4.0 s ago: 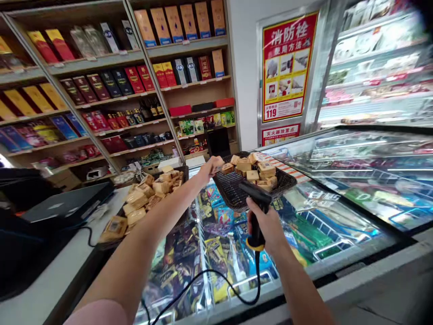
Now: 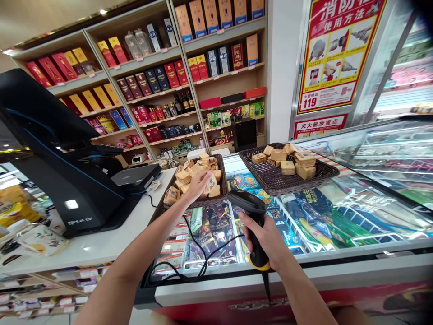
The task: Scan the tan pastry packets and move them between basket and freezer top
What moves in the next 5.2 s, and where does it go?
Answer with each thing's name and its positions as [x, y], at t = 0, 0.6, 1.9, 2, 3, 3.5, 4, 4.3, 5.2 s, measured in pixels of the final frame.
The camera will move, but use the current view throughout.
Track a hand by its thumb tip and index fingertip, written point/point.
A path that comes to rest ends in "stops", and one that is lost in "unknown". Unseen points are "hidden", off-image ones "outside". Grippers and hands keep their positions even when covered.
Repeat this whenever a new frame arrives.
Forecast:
black and yellow barcode scanner: [253, 222] [274, 215] [288, 202] [288, 204] [263, 217] [270, 221] [278, 211] [286, 202] [288, 199]
tan pastry packet: [210, 181] [217, 172] [217, 172] [217, 172] [217, 172] [217, 172] [217, 172] hidden hidden
tan pastry packet: [259, 158] [259, 158] [261, 156] [260, 159] [223, 183] hidden hidden hidden hidden
left hand: [211, 172]/[215, 173] [217, 162]/[218, 160] [263, 157]/[261, 153] [262, 157]/[260, 154] [217, 196]/[227, 173] unknown
right hand: [238, 212]/[246, 228] [261, 204]/[266, 222] [279, 190]/[279, 203] [279, 189]/[279, 204] [245, 213]/[253, 229] [255, 214]/[259, 225] [264, 204]/[269, 219] [272, 193]/[275, 209] [277, 189]/[280, 206]

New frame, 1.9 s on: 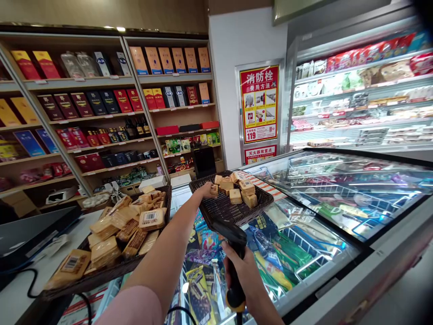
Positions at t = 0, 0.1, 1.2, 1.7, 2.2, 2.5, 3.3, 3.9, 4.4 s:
black and yellow barcode scanner: [233, 255] [234, 257] [188, 310] [202, 311] [219, 280] [228, 260] [232, 252] [178, 307] [185, 316]
tan pastry packet: [214, 190] [213, 192] [154, 241] hidden hidden hidden hidden hidden hidden
tan pastry packet: hidden hidden [214, 189] [214, 189] [214, 189] [214, 189] [209, 184] [142, 243] [102, 223]
left hand: [217, 190]/[215, 186] [216, 191]/[215, 187] [145, 264]/[164, 222] unknown
right hand: [222, 240]/[226, 255] [222, 240]/[226, 258] [157, 317]/outside [177, 308]/[190, 319] [198, 275]/[209, 294] [212, 250]/[219, 270] [219, 241]/[226, 264] [147, 312]/[165, 323] [155, 318]/outside

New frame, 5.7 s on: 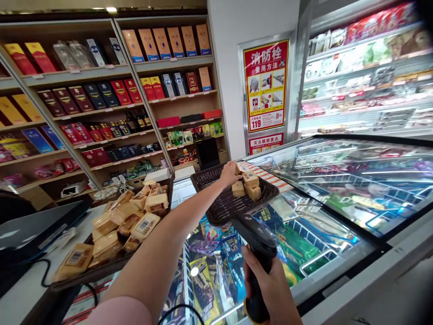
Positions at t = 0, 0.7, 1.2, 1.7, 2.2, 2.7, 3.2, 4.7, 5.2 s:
black and yellow barcode scanner: [258, 258] [233, 276] outside outside [199, 310] [269, 282] [268, 285] outside [279, 298]
tan pastry packet: [236, 170] [206, 205] [162, 245] [116, 241] hidden hidden hidden hidden hidden
tan pastry packet: hidden [224, 197] [224, 197] [224, 197] [224, 197] [226, 191] [213, 190] [189, 208] [189, 208]
left hand: [242, 177]/[238, 164] [197, 215]/[199, 200] [152, 261]/[154, 240] [110, 256]/[108, 234] [134, 224]/[139, 214] [229, 192]/[225, 185] [213, 204]/[210, 183] [153, 210]/[150, 195] [240, 190]/[238, 183]
right hand: [240, 247]/[245, 273] [214, 262]/[223, 288] outside outside [173, 305]/[189, 323] [251, 265]/[257, 290] [247, 271]/[256, 292] outside [256, 290]/[266, 316]

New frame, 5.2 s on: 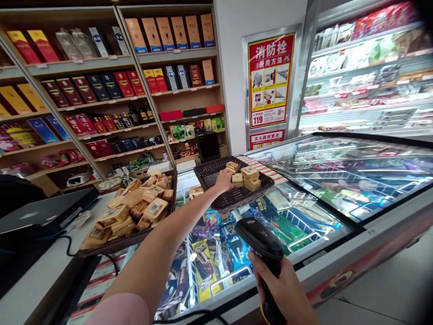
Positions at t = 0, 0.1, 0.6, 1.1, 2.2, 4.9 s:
black and yellow barcode scanner: [265, 259] [271, 256] [263, 263] [191, 298] [194, 298] [207, 287]
tan pastry packet: [237, 180] [237, 179] [226, 186] [169, 223] hidden hidden
left hand: [239, 181]/[237, 175] [242, 180]/[241, 174] [226, 198]/[225, 179] [155, 210]/[177, 208] unknown
right hand: [248, 252]/[255, 273] [253, 250]/[261, 273] [244, 254]/[250, 270] [166, 290]/[180, 316] [172, 293]/[183, 307] [188, 289]/[199, 305]

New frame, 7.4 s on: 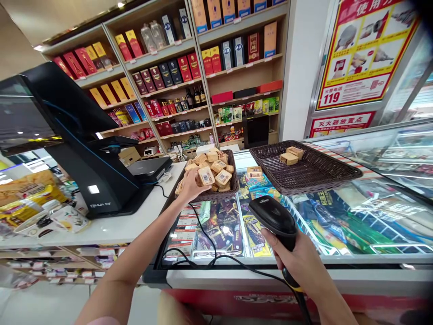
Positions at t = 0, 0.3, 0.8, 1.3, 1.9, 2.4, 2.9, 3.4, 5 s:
black and yellow barcode scanner: [279, 231] [288, 231] [324, 182] [329, 170] [301, 194] [287, 214] [289, 217] [293, 215] hidden
tan pastry packet: [206, 176] [216, 181] stops
tan pastry packet: [289, 158] [289, 158] [289, 158] [289, 152] [252, 155] [213, 152] [203, 167] [201, 171] hidden
left hand: [210, 187]/[203, 169] [216, 188]/[207, 172] [277, 157]/[273, 151] [292, 150]/[288, 148] [242, 153]/[253, 153] [206, 151]/[212, 149] [204, 177]/[205, 163] [199, 172]/[197, 168] [292, 152]/[290, 147]
right hand: [263, 231]/[266, 237] [271, 229]/[277, 241] [307, 175]/[312, 189] [316, 160]/[320, 172] [285, 182]/[289, 203] [268, 201]/[275, 225] [273, 206]/[279, 225] [277, 204]/[283, 223] unknown

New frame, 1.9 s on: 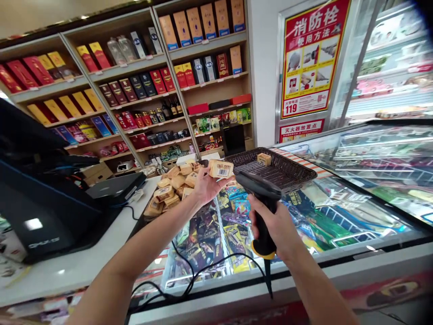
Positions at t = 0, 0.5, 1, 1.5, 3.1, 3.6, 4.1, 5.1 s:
black and yellow barcode scanner: [262, 208] [249, 233] [255, 233] [259, 229] hidden [290, 215] [221, 240] [237, 248]
tan pastry packet: [221, 169] [180, 169] [174, 185] [174, 189] hidden hidden hidden hidden
tan pastry packet: [264, 159] [264, 159] [264, 159] [264, 159] [264, 159] [237, 165] [182, 194] [172, 178]
left hand: [212, 167]/[223, 166] [173, 168]/[181, 165] [177, 194]/[177, 180] [171, 190]/[170, 185] [263, 159]/[262, 155] [238, 159]/[238, 164] [184, 183]/[186, 189] [178, 176]/[176, 171]
right hand: [246, 197]/[255, 217] [229, 221]/[241, 245] [238, 224]/[247, 243] [243, 220]/[252, 239] unknown

